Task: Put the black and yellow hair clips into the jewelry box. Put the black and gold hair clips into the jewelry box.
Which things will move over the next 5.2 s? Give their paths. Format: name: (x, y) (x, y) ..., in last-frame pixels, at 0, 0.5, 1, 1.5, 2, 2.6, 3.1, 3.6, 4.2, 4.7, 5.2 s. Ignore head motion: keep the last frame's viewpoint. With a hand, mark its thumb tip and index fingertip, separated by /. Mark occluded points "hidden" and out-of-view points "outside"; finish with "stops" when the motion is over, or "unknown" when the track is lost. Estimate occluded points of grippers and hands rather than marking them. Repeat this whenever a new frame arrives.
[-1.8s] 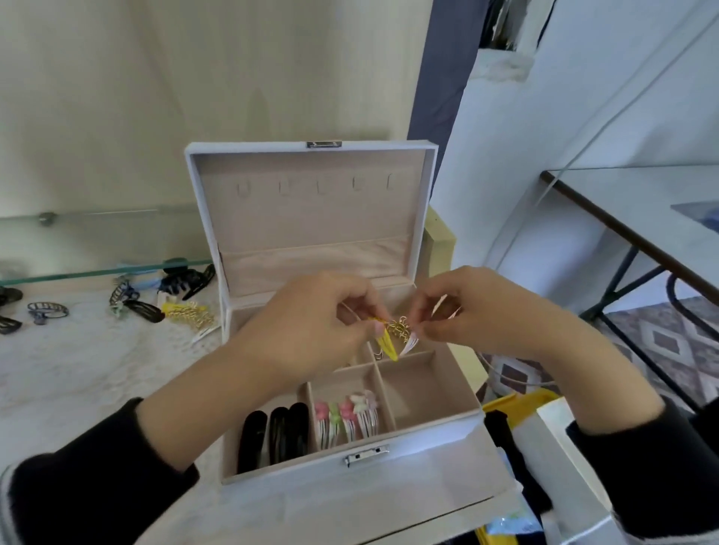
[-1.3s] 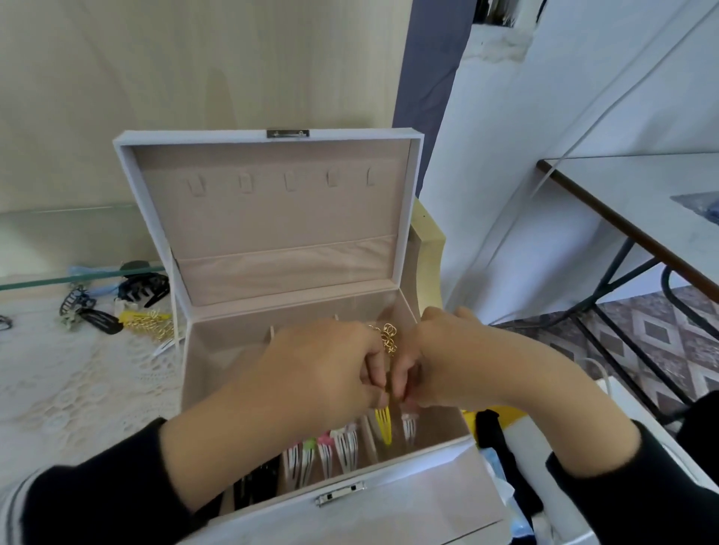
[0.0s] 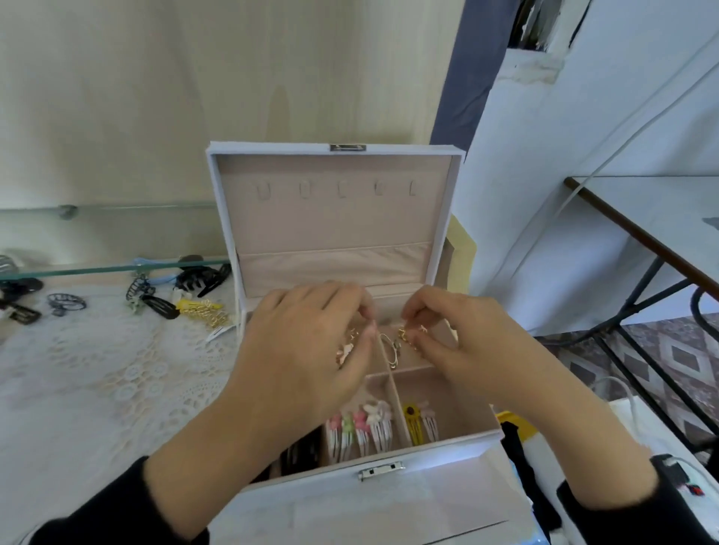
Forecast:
dark oval metal claw clip: (66, 303) (66, 303) (66, 303) (66, 303) (65, 329) (68, 328) (76, 350) (74, 296) (248, 275) (279, 287) (278, 290)
black snap clip: (161, 307) (161, 307) (161, 307) (161, 307) (135, 320) (110, 377) (120, 383) (204, 359) (312, 328) (292, 389) (276, 435)
left hand: (374, 330)/(375, 322) (91, 343)/(126, 323) (49, 353)/(37, 329) (39, 328)/(43, 306) (51, 336)/(46, 336) (65, 332)/(61, 328) (68, 355)/(68, 354) (73, 291)/(80, 286) (221, 252)/(247, 263) (274, 284)/(285, 282) (272, 278)/(276, 276)
right hand: (406, 331)/(400, 322) (158, 338)/(126, 316) (126, 367)/(150, 327) (165, 337)/(160, 329) (161, 351)/(147, 352) (127, 345)/(128, 330) (141, 379)/(138, 371) (149, 310)/(124, 310) (325, 314)/(310, 310) (291, 363)/(286, 364) (264, 404)/(261, 407)

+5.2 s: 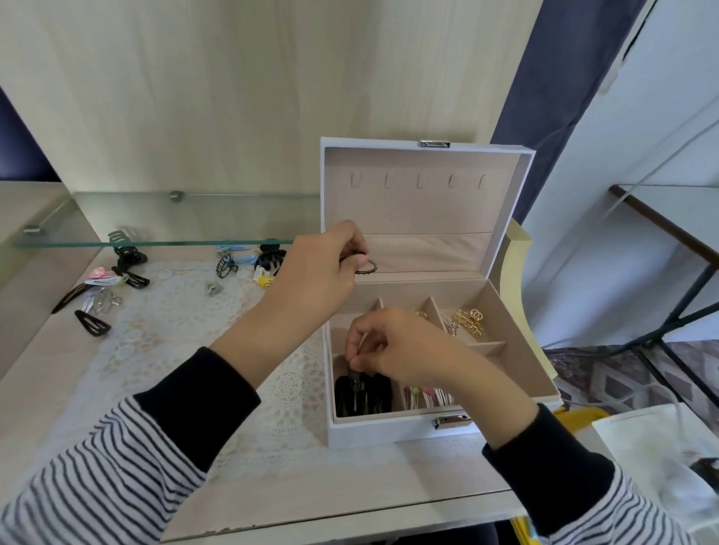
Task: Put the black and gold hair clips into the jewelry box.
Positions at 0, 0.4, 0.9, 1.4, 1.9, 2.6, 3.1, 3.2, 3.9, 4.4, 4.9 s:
dark oval metal claw clip: (363, 266) (357, 268) (379, 280) (447, 305) (469, 326) (460, 328) stops
gold chain-link hair clip: (287, 289) (287, 289) (287, 289) (287, 289) (287, 289) (287, 289) (287, 289) (287, 289) (287, 289) (276, 291) (265, 293)
left hand: (361, 254)/(364, 253) (353, 256)/(359, 258) (378, 270)/(382, 270) (448, 296)/(449, 297) (469, 315)/(479, 318) (456, 308)/(485, 297) (411, 312)/(428, 301) (399, 310)/(418, 300) (213, 296)/(219, 268) (193, 302)/(190, 276) (209, 305)/(211, 274)
right hand: (351, 361)/(350, 362) (357, 350)/(353, 352) (453, 302)/(446, 294) (497, 305)/(485, 286) (501, 309)/(490, 290) (510, 309)/(490, 286) (461, 303)/(458, 290) (455, 305)/(452, 288) (266, 281)/(256, 256) (242, 310)/(268, 270) (258, 312)/(284, 283)

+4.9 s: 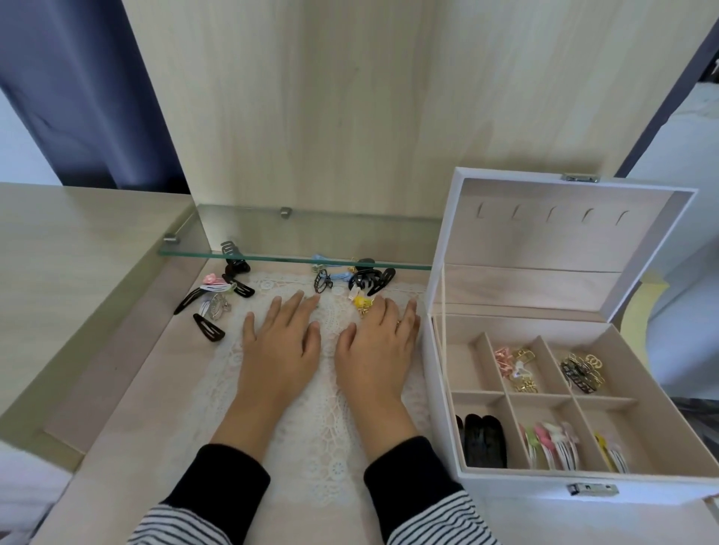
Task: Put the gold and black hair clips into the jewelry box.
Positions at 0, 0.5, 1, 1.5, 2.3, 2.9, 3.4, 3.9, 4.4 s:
small pale green claw clip: (312, 311) (312, 319) (317, 321) (315, 323) (394, 286) (569, 349) (582, 375) (519, 373) (512, 384)
gold chain-link hair clip: (369, 315) (358, 316) (344, 321) (337, 318) (463, 290) (557, 347) (558, 348) (554, 348) (572, 350)
left hand: (312, 321)/(314, 290) (311, 323)/(317, 311) (313, 318)/(317, 312) (317, 329)/(319, 310) (400, 290)/(401, 281) (585, 359)/(585, 357) (587, 367)/(593, 368) (530, 366)/(542, 370) (529, 368)/(545, 369)
right hand: (354, 332)/(380, 305) (360, 331)/(371, 315) (351, 338)/(351, 316) (358, 340)/(345, 312) (476, 284)/(489, 289) (580, 338)/(579, 334) (582, 332)/(569, 331) (594, 329)/(584, 329) (585, 335)/(570, 328)

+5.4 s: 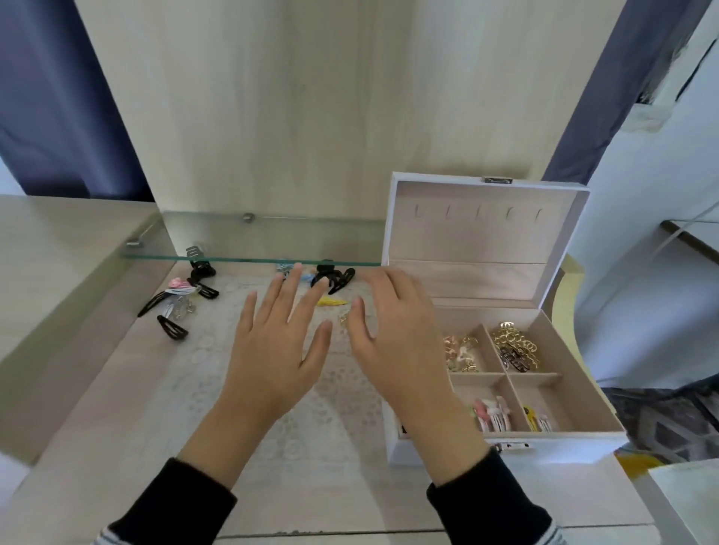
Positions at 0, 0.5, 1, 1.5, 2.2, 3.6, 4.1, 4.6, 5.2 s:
black wire claw clip: (284, 282) (284, 282) (284, 282) (279, 293) (273, 306) (495, 320) (530, 328) (529, 330) (527, 351)
yellow sunflower snap clip: (331, 301) (331, 301) (331, 301) (311, 311) hidden (526, 355) (555, 393) (560, 427) (549, 415)
left hand: (324, 321)/(321, 280) (267, 330)/(259, 299) (275, 307)/(272, 277) (276, 308)/(272, 299) (272, 312)/(271, 298) (498, 320)/(503, 311) (535, 331)/(538, 328) (544, 329)/(548, 329) (535, 335)/(554, 334)
right hand: (362, 300)/(364, 275) (295, 328)/(316, 299) (310, 324)/(329, 301) (309, 317)/(321, 312) (306, 326)/(305, 324) (522, 335)/(525, 332) (546, 372)/(543, 366) (537, 373)/(540, 372) (571, 341)/(551, 338)

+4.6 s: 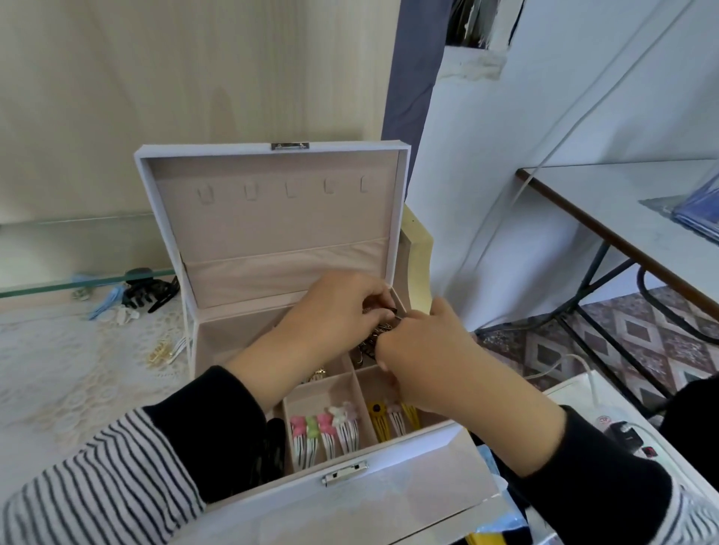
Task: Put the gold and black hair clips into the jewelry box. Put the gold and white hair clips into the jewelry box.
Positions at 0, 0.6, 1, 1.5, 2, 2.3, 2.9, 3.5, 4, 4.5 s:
black wire claw clip: (380, 315) (380, 337) (376, 345) stops
small gold claw clip: (160, 355) (160, 355) (160, 355) (160, 355) (160, 355) (116, 365) (55, 382) (38, 391) (19, 381) (68, 316)
white snap clip: (175, 353) (175, 353) (175, 353) (175, 353) (166, 348) (161, 346) (150, 341) (140, 335) stops
left hand: (391, 312)/(397, 310) (384, 320)/(405, 313) (307, 321)/(331, 307) (127, 337)/(130, 302) (118, 372)/(153, 343) (87, 375)/(104, 353) (50, 391)/(39, 375) (42, 399)/(15, 399) (33, 389)/(30, 370) (96, 317)/(81, 308)
right hand: (386, 364)/(386, 364) (412, 323)/(393, 323) (365, 307)/(358, 294) (252, 328)/(255, 291) (147, 356)/(117, 313) (113, 359)/(116, 307) (124, 392)/(118, 360) (135, 373)/(130, 338) (50, 393)/(49, 351) (158, 302)/(143, 295)

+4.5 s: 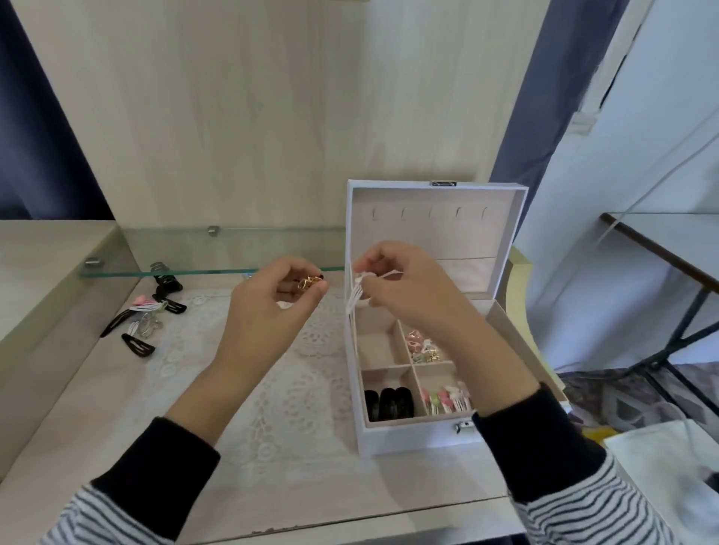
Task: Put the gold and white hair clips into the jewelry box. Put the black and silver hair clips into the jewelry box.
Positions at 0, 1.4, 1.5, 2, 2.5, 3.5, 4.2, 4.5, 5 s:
small gold claw clip: (309, 282) (448, 329) (447, 331) (442, 336) (441, 345) (437, 339) stops
white snap clip: (355, 294) (507, 382) (512, 382) (520, 395) stops
black snap clip: (137, 345) (137, 345) (137, 345) (137, 345) (137, 345) (137, 345) (137, 345) (149, 336) (160, 347)
left hand: (324, 284)/(320, 277) (449, 323)/(451, 323) (448, 324)/(450, 324) (439, 321)/(439, 326) (443, 332)/(451, 333) (239, 326)/(238, 303) (191, 351)/(145, 328) (180, 353)/(154, 324) (158, 354)/(163, 349)
right hand: (365, 279)/(355, 273) (503, 361)/(495, 364) (510, 355)/(499, 361) (512, 360)/(502, 364) (512, 341)/(493, 344) (289, 319)/(278, 294) (257, 332)/(287, 293) (266, 312)/(282, 281) (284, 342)/(280, 318)

